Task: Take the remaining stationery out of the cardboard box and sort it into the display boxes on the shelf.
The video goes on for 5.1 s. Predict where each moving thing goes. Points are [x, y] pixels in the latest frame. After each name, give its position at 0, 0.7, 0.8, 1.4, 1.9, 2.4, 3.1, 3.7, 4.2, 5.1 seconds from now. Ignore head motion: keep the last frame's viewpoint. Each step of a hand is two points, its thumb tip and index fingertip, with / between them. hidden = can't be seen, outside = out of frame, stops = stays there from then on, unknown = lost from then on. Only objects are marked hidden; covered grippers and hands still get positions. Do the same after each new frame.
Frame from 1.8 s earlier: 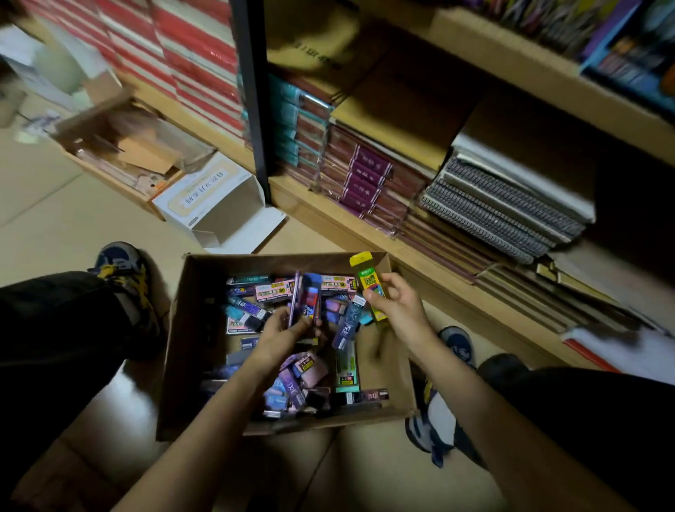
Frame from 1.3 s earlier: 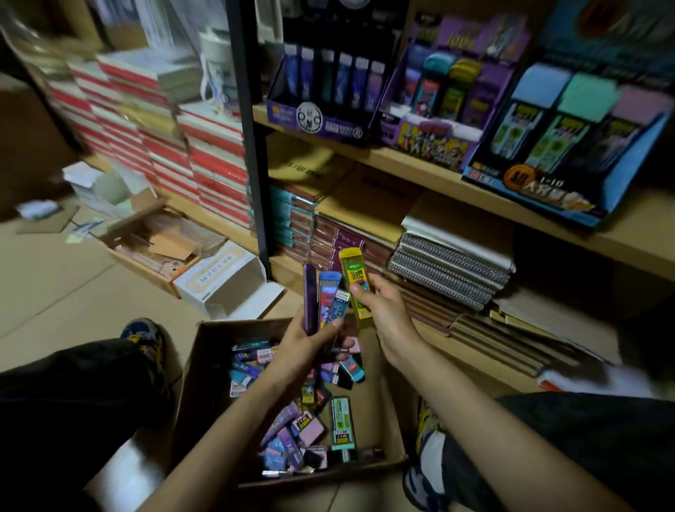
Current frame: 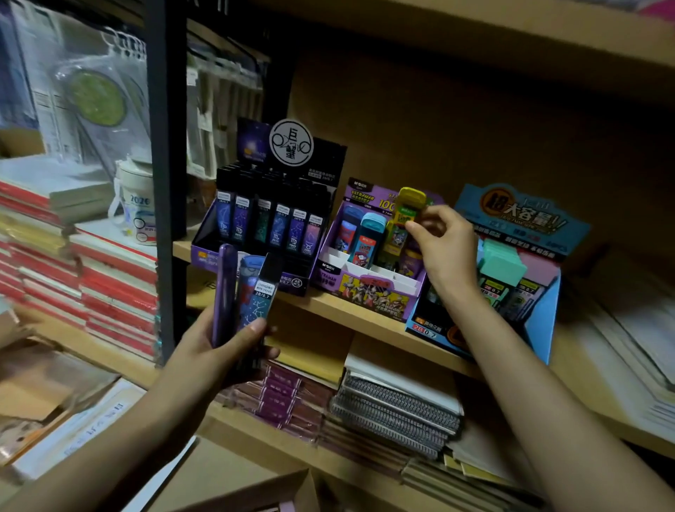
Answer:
yellow pencil lead case: [400, 227] [399, 233] [398, 237] [393, 243] stops
blue lead case with red label: [248, 285] [265, 292] [268, 291] [281, 292] [311, 321] [380, 217] [345, 229] stops
purple pencil lead case: [224, 295] [242, 299] [245, 300] [257, 300] [261, 299] [240, 285] [234, 287] [261, 306] [314, 288] [368, 273]
slim teal lead tube with black cap: [258, 301] [275, 306] [279, 307] [292, 306] [283, 309] [265, 295] [257, 298] [288, 324] [241, 283] [308, 314]
left hand: [258, 325]/[257, 294] [276, 329]/[274, 300] [280, 330]/[279, 301] [295, 333]/[291, 302] [290, 324]/[299, 307] [276, 308]/[279, 299] [264, 308]/[269, 296] [292, 335]/[299, 324] [254, 288]/[262, 295] [304, 304]/[325, 317]
right hand: [408, 219]/[414, 210] [411, 218]/[420, 201] [408, 224]/[418, 207] [328, 253]/[316, 271] [323, 289]/[321, 286] [398, 202]/[399, 192] [353, 204]/[354, 198] [268, 263]/[265, 264] [337, 241]/[338, 246] [386, 241]/[393, 236]

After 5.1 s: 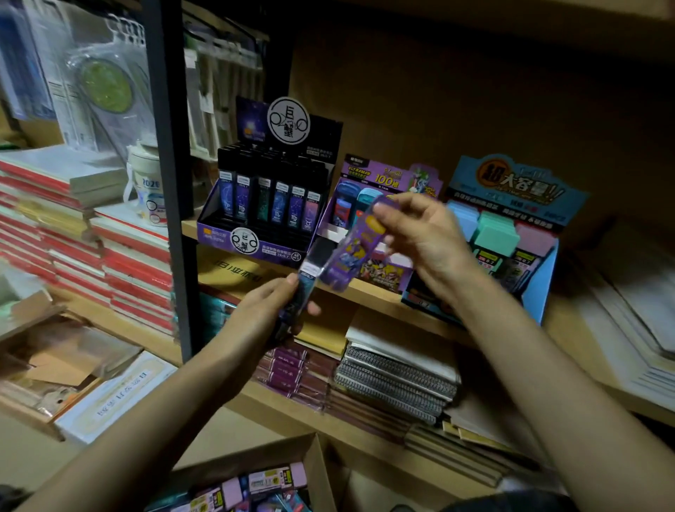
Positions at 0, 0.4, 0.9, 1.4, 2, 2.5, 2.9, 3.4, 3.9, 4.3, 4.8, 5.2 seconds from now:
purple pencil lead case: [360, 244] [424, 211] [418, 219] [418, 221] [418, 223] [418, 223] [418, 223] [418, 223] [418, 223] hidden hidden hidden
slim teal lead tube with black cap: [304, 283] [288, 278] [292, 276] [293, 270] [283, 192] [257, 187] [264, 198] [256, 199] [256, 199] hidden hidden hidden
left hand: [298, 272]/[319, 285] [283, 270]/[300, 278] [286, 274]/[304, 288] [286, 267]/[304, 276] [245, 251]/[228, 225] [235, 241]/[205, 207] [228, 240]/[204, 204] [197, 252]/[180, 220] outside/[173, 505] outside outside outside
right hand: [374, 211]/[382, 207] [430, 184]/[435, 177] [420, 196]/[431, 182] [377, 203]/[371, 202] [289, 166]/[294, 150] [252, 166]/[254, 149] [258, 180]/[261, 161] [261, 173]/[257, 144] [256, 438]/[256, 436] outside outside outside

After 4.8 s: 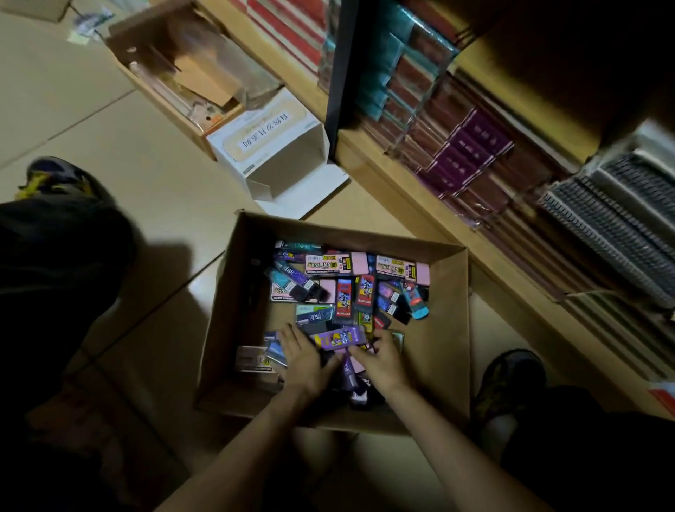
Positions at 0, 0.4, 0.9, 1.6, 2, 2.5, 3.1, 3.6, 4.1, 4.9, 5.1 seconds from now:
purple pencil lead case: [340, 338] [349, 340] [366, 345] [424, 325] [431, 313] [421, 330] [416, 350] [413, 343] [442, 285] outside hidden
wide pink lead case: hidden hidden hidden hidden hidden [393, 339] [393, 361] [384, 356] [404, 330] outside outside
yellow pencil lead case: hidden hidden hidden [410, 296] [406, 285] [366, 312] [370, 334] [365, 331] [378, 292] [544, 5] outside
slim navy lead tube with black cap: hidden hidden hidden hidden hidden hidden [326, 361] [335, 365] [348, 360] [515, 285] [544, 192]
slim black lead tube: hidden hidden hidden hidden hidden [315, 305] [310, 355] [354, 309] [371, 280] [524, 10] outside
left hand: [340, 351]/[291, 323] [329, 378]/[315, 340] [326, 377]/[318, 346] [325, 389]/[327, 364] [324, 332]/[322, 324] [346, 292]/[347, 279] [334, 337]/[331, 329] [385, 324]/[378, 319] [396, 339]/[392, 323] unknown
right hand: [351, 351]/[363, 337] [356, 342]/[364, 341] [380, 344]/[380, 330] [427, 324]/[431, 321] [435, 305]/[434, 297] [412, 304]/[403, 289] [414, 330]/[406, 317] [409, 318]/[398, 307] [447, 263]/[451, 257] [657, 135]/outside outside

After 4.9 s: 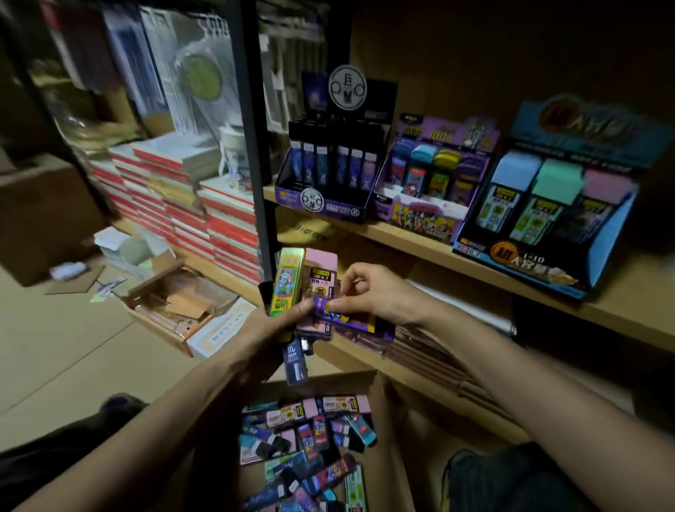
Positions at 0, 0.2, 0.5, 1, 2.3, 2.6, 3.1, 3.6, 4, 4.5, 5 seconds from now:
purple pencil lead case: [352, 318] [343, 282] [362, 216] [469, 161] [465, 180] stops
wide pink lead case: [319, 289] [310, 250] [321, 207] [322, 207] [387, 212] [514, 208] [601, 202] [599, 204] [603, 206] [591, 210] [598, 206]
yellow pencil lead case: [286, 283] [277, 252] [289, 216] [293, 208] [338, 212] [375, 217] [401, 231] [402, 234] [405, 233] stops
slim navy lead tube with black cap: [294, 359] [292, 329] [304, 287] [305, 280] [344, 288] [378, 292] [398, 306] [399, 308] stops
slim black lead tube: [266, 295] [257, 266] [264, 248] [273, 221] [319, 225] [354, 228] [376, 239] [377, 242] stops
left hand: [327, 302]/[324, 294] [310, 276]/[317, 268] [318, 239]/[324, 231] [322, 232]/[321, 227] [364, 237]/[367, 233] [402, 247]/[396, 235] [422, 264]/[410, 255] stops
right hand: [326, 306]/[340, 292] [341, 285]/[345, 273] [384, 217]/[383, 209] [478, 143]/[479, 133] [402, 187]/[398, 188] [534, 177]/[535, 175] [618, 187]/[622, 176] [617, 186]/[618, 174] [624, 186]/[630, 170] [607, 193]/[610, 177] [598, 195]/[623, 170]

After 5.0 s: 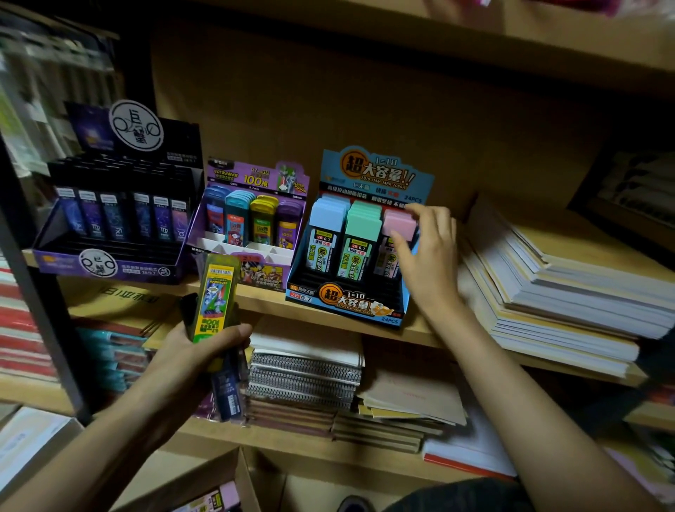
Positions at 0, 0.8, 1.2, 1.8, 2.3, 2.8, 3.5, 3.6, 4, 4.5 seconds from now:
yellow pencil lead case: [215, 299] [244, 259] [206, 321] [199, 275] [269, 205] [265, 227] stops
slim blue-green lead tube with black cap: hidden [180, 339] [156, 345] [150, 339] [125, 315] [125, 313] [135, 336] [145, 317] [176, 287] [133, 260]
slim pink-blue lead tube with black cap: hidden [147, 301] [114, 302] [93, 278] [66, 265] [71, 262] [116, 279] [117, 279] [113, 283] [55, 269]
slim navy lead tube with black cap: [226, 391] [170, 410] [145, 402] [131, 390] [115, 376] [111, 380] [97, 417] [104, 417] [111, 414] [50, 394]
slim black lead tube: [189, 312] [134, 328] [100, 329] [84, 312] [58, 296] [62, 294] [85, 315] [87, 315] [91, 319] [33, 310]
left hand: [246, 331]/[235, 315] [197, 333]/[191, 328] [163, 304]/[168, 318] [151, 292]/[157, 303] [130, 277]/[136, 284] [129, 277]/[137, 285] [148, 306]/[173, 309] [141, 305]/[178, 303] [145, 309]/[171, 304] [88, 297]/[105, 295]
right hand: [394, 232]/[407, 210] [244, 238]/[239, 234] [178, 297]/[166, 302] [223, 267]/[225, 257] [268, 187]/[274, 176] [257, 218]/[266, 180] [136, 289]/[142, 303] [143, 281]/[155, 290] [162, 258]/[175, 263] [120, 242]/[116, 249]

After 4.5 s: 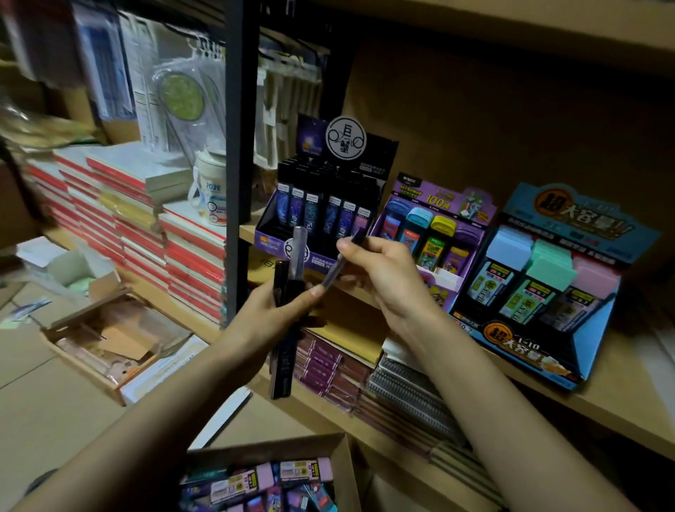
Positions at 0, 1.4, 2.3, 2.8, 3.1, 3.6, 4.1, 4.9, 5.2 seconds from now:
slim blue-green lead tube with black cap: [343, 261] [325, 215] stops
slim pink-blue lead tube with black cap: [297, 259] [234, 243] [273, 270] [285, 302] [335, 222] stops
slim navy lead tube with black cap: [283, 357] [221, 339] [215, 327] [221, 337] [225, 324] [247, 291] [254, 294] [354, 226] [365, 213]
slim black lead tube: [280, 288] [213, 274] [199, 275] [222, 279] [218, 272] [218, 279] [226, 282] [225, 281] [240, 283]
left hand: [321, 289]/[319, 286] [248, 263]/[260, 272] [244, 259]/[247, 274] [264, 264]/[263, 286] [263, 256]/[246, 272] [243, 253]/[259, 249] [248, 256]/[265, 251] [242, 241]/[262, 252] [245, 251]/[260, 259]
right hand: [339, 245]/[334, 249] [328, 198]/[337, 197] [294, 287]/[293, 263] [279, 277]/[278, 271] [347, 205]/[355, 204] [356, 203]/[357, 198] [353, 204]/[362, 197] [362, 207]/[372, 200] [371, 199]/[379, 192]

